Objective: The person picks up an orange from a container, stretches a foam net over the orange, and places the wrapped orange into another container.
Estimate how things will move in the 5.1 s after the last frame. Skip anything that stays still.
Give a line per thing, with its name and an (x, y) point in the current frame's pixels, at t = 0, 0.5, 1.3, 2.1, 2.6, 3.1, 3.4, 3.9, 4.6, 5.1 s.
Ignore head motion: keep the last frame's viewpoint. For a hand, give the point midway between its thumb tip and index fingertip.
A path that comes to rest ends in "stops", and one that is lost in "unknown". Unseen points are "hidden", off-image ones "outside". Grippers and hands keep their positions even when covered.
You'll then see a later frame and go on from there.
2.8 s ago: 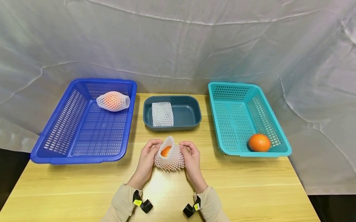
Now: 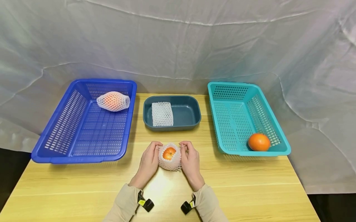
left hand: (161, 146) (161, 146) (161, 147) (167, 148) (173, 155) stops
right hand: (182, 144) (182, 144) (181, 146) (181, 144) (170, 150) (170, 151) (171, 152) (172, 154) (172, 156) (175, 151)

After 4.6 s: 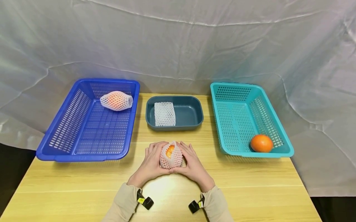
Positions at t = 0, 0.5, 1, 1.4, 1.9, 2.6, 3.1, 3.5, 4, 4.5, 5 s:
orange: (171, 156) (170, 155) (172, 155) (172, 154) (172, 155) (170, 154) (170, 155) (170, 154) (168, 154) (165, 151) (171, 154)
white foam net: (171, 156) (170, 154) (172, 154) (172, 154) (173, 154) (169, 152) (169, 152) (169, 153) (169, 154) (166, 151) (171, 154)
left hand: (173, 156) (173, 156) (175, 155) (176, 154) (176, 155) (170, 150) (170, 151) (172, 151) (171, 150) (168, 149) (174, 154)

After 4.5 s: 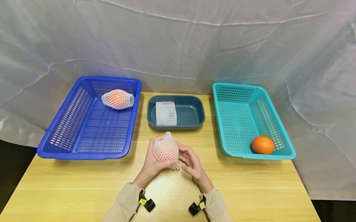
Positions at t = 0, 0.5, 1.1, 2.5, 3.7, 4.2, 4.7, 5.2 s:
orange: (166, 151) (172, 154) (175, 156) (173, 163) (173, 153) (173, 155) (175, 157) (176, 158)
white foam net: (166, 151) (172, 154) (175, 156) (173, 164) (173, 152) (175, 154) (177, 157) (177, 158)
left hand: (169, 149) (175, 154) (173, 150) (170, 154) (174, 149) (175, 155) (177, 158) (181, 159)
right hand: (180, 157) (176, 154) (180, 154) (176, 156) (183, 148) (186, 147) (185, 154) (188, 152)

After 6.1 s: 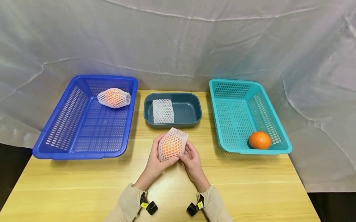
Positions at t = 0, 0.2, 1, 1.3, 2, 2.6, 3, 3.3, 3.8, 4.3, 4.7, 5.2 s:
orange: (171, 147) (170, 148) (167, 148) (170, 149) (175, 151) (174, 151) (168, 153) (165, 150) (165, 151) (158, 146) (149, 141) (106, 108)
white foam net: (172, 145) (170, 146) (170, 147) (173, 148) (177, 151) (175, 151) (169, 153) (165, 150) (166, 151) (159, 146) (149, 141) (109, 108)
left hand: (172, 145) (173, 145) (172, 146) (174, 150) (176, 156) (175, 155) (172, 153) (167, 151) (167, 151) (160, 145) (149, 142) (109, 111)
right hand: (180, 145) (179, 147) (179, 147) (180, 150) (181, 149) (179, 155) (176, 159) (176, 158) (182, 157) (187, 146) (183, 147) (180, 148)

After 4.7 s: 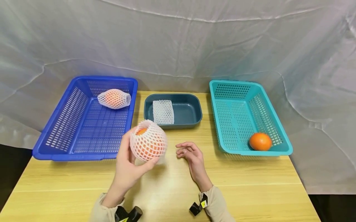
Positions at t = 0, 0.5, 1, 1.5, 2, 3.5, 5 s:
orange: (149, 142) (106, 110) (104, 108) (111, 117) stops
white foam net: (149, 142) (109, 110) (107, 108) (113, 117) (114, 116) (110, 117) (110, 117)
left hand: (149, 143) (109, 112) (109, 110) (115, 118) (114, 116) (166, 141) (180, 144)
right hand: (183, 148) (180, 149) (180, 149) (180, 149) (179, 149) (180, 149) (254, 123)

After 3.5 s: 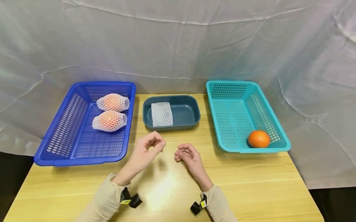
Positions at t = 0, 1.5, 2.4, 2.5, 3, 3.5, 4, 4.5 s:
orange: (259, 139) (259, 139) (255, 135) (256, 132) (248, 126) (217, 139) (190, 153) (176, 155)
left hand: (165, 143) (180, 144) (194, 139) (194, 139) (196, 138) (197, 140) (191, 150) (179, 154)
right hand: (180, 150) (252, 121) (250, 132) (250, 130) (243, 124) (212, 138) (188, 153) (176, 155)

